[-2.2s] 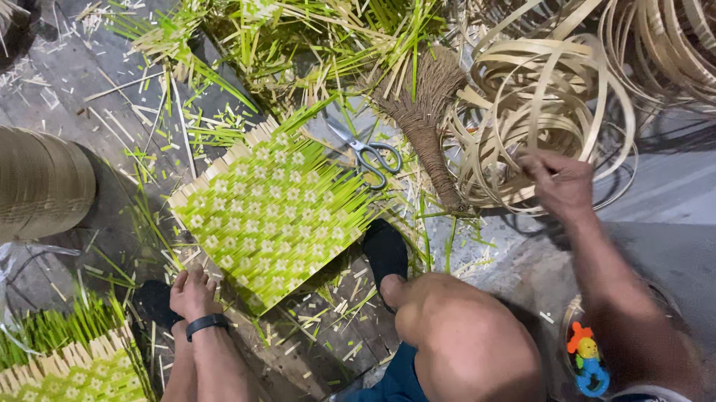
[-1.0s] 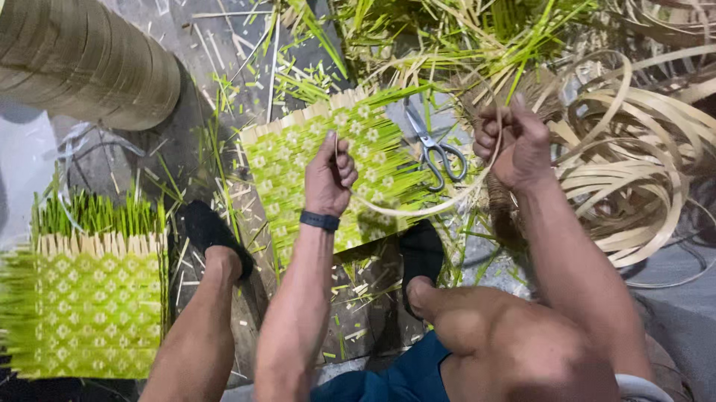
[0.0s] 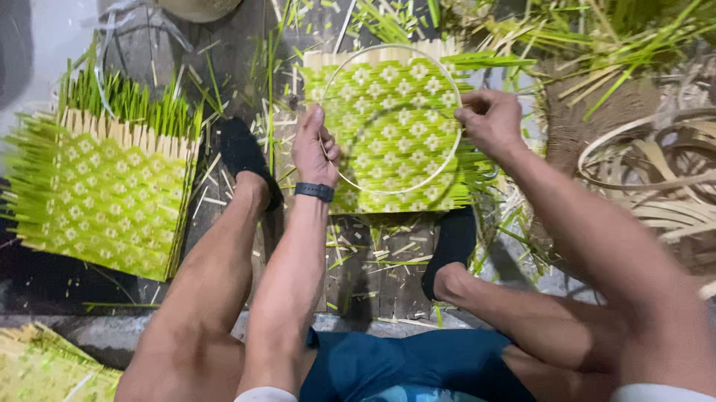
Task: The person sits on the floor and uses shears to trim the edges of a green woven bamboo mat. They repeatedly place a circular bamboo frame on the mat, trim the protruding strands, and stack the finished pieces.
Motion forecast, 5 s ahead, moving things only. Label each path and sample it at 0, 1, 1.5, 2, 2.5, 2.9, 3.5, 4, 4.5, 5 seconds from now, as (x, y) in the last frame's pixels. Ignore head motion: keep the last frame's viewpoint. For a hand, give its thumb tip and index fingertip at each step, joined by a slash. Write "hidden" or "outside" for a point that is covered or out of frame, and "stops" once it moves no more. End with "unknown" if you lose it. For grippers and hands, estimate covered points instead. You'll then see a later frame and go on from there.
green woven bamboo mat: (389, 128) (389, 128) (389, 128) (389, 128) (388, 120) (390, 118) (389, 118) (384, 139) (382, 146) (385, 147)
thin bamboo hoop: (392, 118) (377, 133) (382, 130) (377, 131) (386, 127) (388, 122) (385, 131) (384, 136) stops
left hand: (317, 113)/(317, 113) (320, 134)/(314, 134) (324, 133)/(317, 132) (332, 122)/(321, 113) (369, 65)/(366, 66) (371, 62)/(369, 61) (370, 73)/(370, 67) (376, 71)/(368, 86) (373, 80)/(365, 97) (360, 63)/(350, 60)
right hand: (460, 112)/(464, 102) (436, 122)/(439, 116) (437, 120)/(441, 113) (408, 136)/(420, 107) (354, 186)/(352, 149) (352, 171)/(343, 151) (363, 164)/(358, 146) (401, 73)/(398, 71) (417, 91)/(422, 101) (373, 71)/(388, 71)

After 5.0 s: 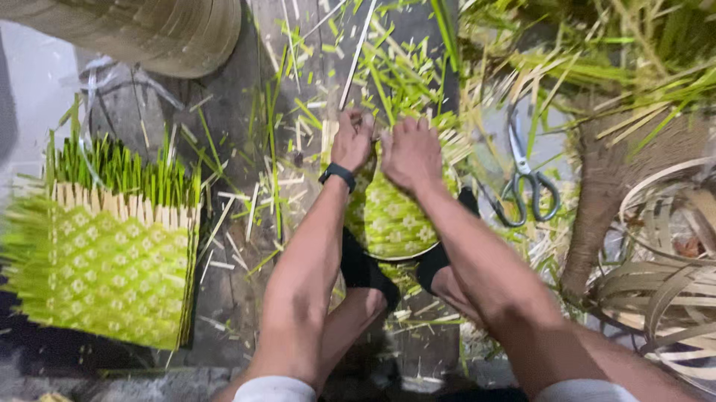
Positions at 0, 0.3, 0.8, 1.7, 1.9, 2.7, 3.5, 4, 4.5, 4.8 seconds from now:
green woven bamboo mat: (397, 207) (391, 209) (387, 209) (379, 156) (379, 156) (408, 193) (396, 186) (400, 189) (406, 193) (407, 192)
thin bamboo hoop: (397, 201) (390, 207) (386, 205) (379, 156) (379, 156) (404, 195) (392, 189) (397, 193) (405, 194) (407, 194)
large metal shears: (522, 171) (522, 171) (522, 171) (522, 171) (522, 171) (522, 171) (525, 232) (498, 228) (484, 206) (487, 187)
left hand: (369, 122)/(357, 116) (337, 146)/(333, 143) (333, 154)/(337, 174) (272, 165)/(281, 176) (282, 177)/(291, 188) (327, 180)/(329, 173) (423, 185)/(367, 152) (429, 190)/(372, 164) (434, 203)/(387, 162) (434, 207)/(391, 162)
right hand: (383, 139)/(398, 134) (369, 141)/(388, 148) (356, 147)/(393, 149) (567, 89)/(599, 96) (545, 182)/(559, 180) (509, 187)/(480, 189) (516, 242)/(527, 234) (492, 231)/(498, 232) (482, 213)/(496, 207) (490, 200)/(509, 185)

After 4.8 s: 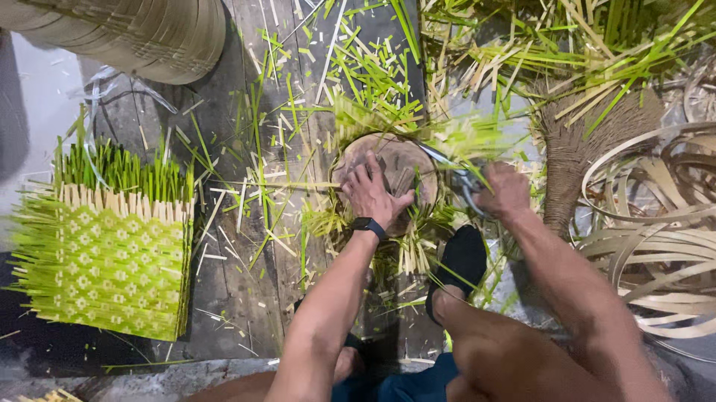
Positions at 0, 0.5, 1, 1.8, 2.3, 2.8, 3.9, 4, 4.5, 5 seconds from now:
green woven bamboo mat: (387, 181) (387, 185) (389, 189) (381, 193) (375, 195) (375, 196) (377, 199) (378, 201) (378, 197) (386, 200)
thin bamboo hoop: (387, 183) (387, 187) (389, 191) (381, 193) (375, 196) (375, 197) (377, 199) (378, 201) (378, 197) (386, 200)
large metal shears: (461, 173) (462, 164) (435, 158) (446, 159) (439, 156) (424, 155) (447, 158) (449, 158) (434, 156) (438, 152)
round wooden mold: (387, 181) (386, 184) (389, 189) (382, 193) (375, 195) (375, 196) (377, 199) (378, 201) (378, 197) (386, 200)
left hand: (412, 194)/(368, 151) (407, 206)/(376, 152) (400, 218)/(393, 162) (411, 181)/(366, 163) (409, 205)/(404, 181) (404, 225)/(412, 204) (387, 228)/(375, 170) (385, 228)/(379, 171) (412, 211)/(377, 168) (405, 236)/(399, 180)
right hand: (468, 187)/(487, 172) (473, 171)/(480, 154) (462, 165)/(476, 168) (463, 160)/(466, 144) (452, 170)/(463, 144) (444, 162)/(457, 142) (462, 145)/(461, 150) (463, 149)/(464, 150) (454, 162)/(467, 144) (467, 162)/(472, 152)

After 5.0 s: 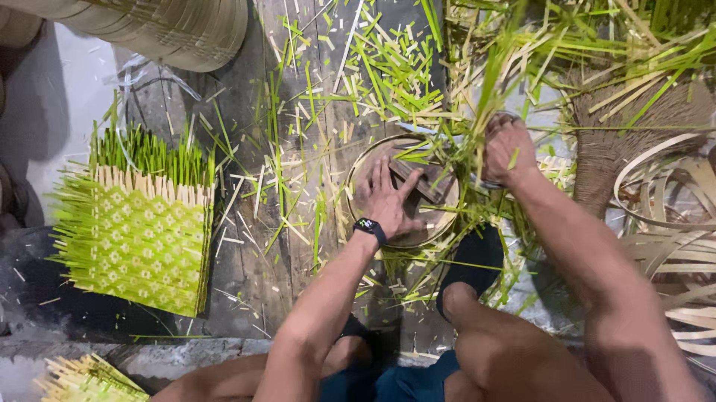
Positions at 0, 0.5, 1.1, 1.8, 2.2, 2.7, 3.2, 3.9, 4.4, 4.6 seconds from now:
green woven bamboo mat: (405, 191) (400, 194) (403, 192) (410, 197) (410, 203) (413, 201) (406, 198) (400, 174) (397, 173) (398, 159)
thin bamboo hoop: (405, 191) (400, 194) (403, 192) (410, 197) (410, 203) (413, 201) (406, 198) (400, 174) (397, 173) (404, 162)
large metal shears: (461, 143) (461, 150) (597, 201) (534, 124) (519, 127) stops
round wooden mold: (405, 191) (400, 194) (403, 193) (410, 197) (411, 202) (411, 202) (411, 202) (401, 174) (398, 172) (417, 165)
left hand: (423, 228)/(419, 171) (413, 232)/(423, 176) (412, 223)/(426, 174) (411, 151)/(405, 135) (426, 148)/(411, 145) (410, 138)/(399, 134) (360, 182)/(351, 180) (373, 216)/(375, 224) (385, 217)/(379, 220) (381, 217)/(362, 206)
right hand: (492, 154)/(498, 143) (472, 152)/(484, 137) (571, 210)/(590, 210) (531, 150)/(548, 142) (456, 188)/(461, 194) (458, 199)/(467, 201) (523, 176)/(517, 178) (446, 199)/(454, 204) (439, 194)/(462, 183) (408, 193)/(435, 162)

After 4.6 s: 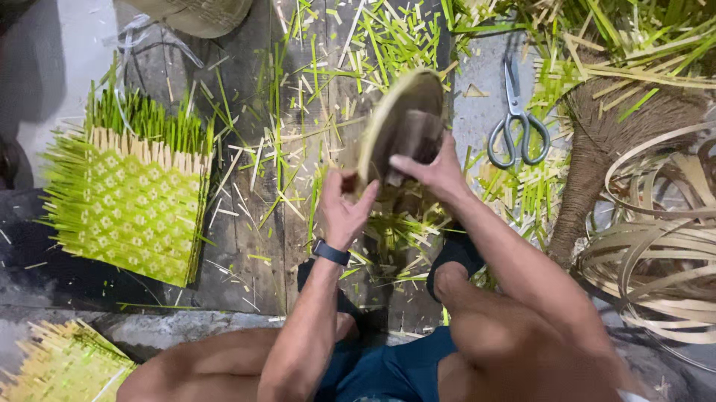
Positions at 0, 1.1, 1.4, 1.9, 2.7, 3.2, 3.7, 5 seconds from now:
green woven bamboo mat: (394, 128) (363, 142) (372, 135) (342, 22) outside hidden hidden hidden
thin bamboo hoop: (399, 132) (363, 143) (376, 135) (342, 22) outside hidden hidden hidden
round wooden mold: (412, 136) (384, 141) (384, 141) (384, 141) (384, 141) (384, 141) (385, 134) hidden
green woven bamboo mat: (140, 201) (140, 201) (140, 201) (140, 201) (140, 201) (140, 201) (108, 214) (381, 133)
left hand: (375, 188)/(355, 177) (299, 107)/(306, 117) (422, 141)/(403, 117) (320, 110)/(338, 97) outside (201, 157)/(157, 126) (193, 224)/(170, 219) (339, 164)/(329, 159)
right hand: (403, 162)/(430, 133) (463, 179)/(454, 184) (577, 139)/(569, 134) (439, 215)/(441, 207) (522, 160)/(526, 158) (445, 175)/(443, 172) (421, 166)/(421, 174) (459, 148)/(459, 139)

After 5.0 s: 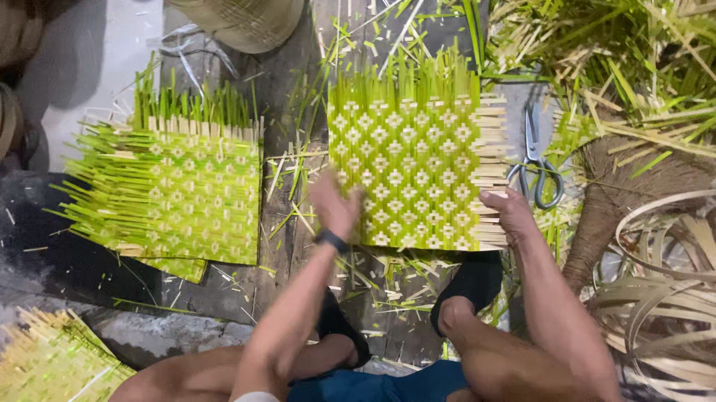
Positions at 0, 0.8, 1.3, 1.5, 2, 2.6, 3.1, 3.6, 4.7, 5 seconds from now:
green woven bamboo mat: (408, 170) (406, 163) (422, 165) stops
thin bamboo hoop: hidden outside outside (698, 178) (481, 191) (445, 201) (439, 297) (442, 320) (418, 210) (416, 179)
left hand: (365, 193)/(356, 187) (351, 174)/(334, 162) (389, 146)/(380, 131) (428, 163)/(445, 180) (365, 150)/(379, 173) (332, 155)/(359, 175) (389, 197)/(406, 220) (368, 178)/(383, 232) (330, 139)/(318, 170) (303, 155)/(329, 172)
right hand: (482, 194)/(481, 185) outside outside outside (625, 221)/(608, 204) (569, 166)/(548, 196) (409, 250)/(422, 229) (393, 241)/(389, 238) (511, 157)/(522, 195) (537, 156)/(513, 184)

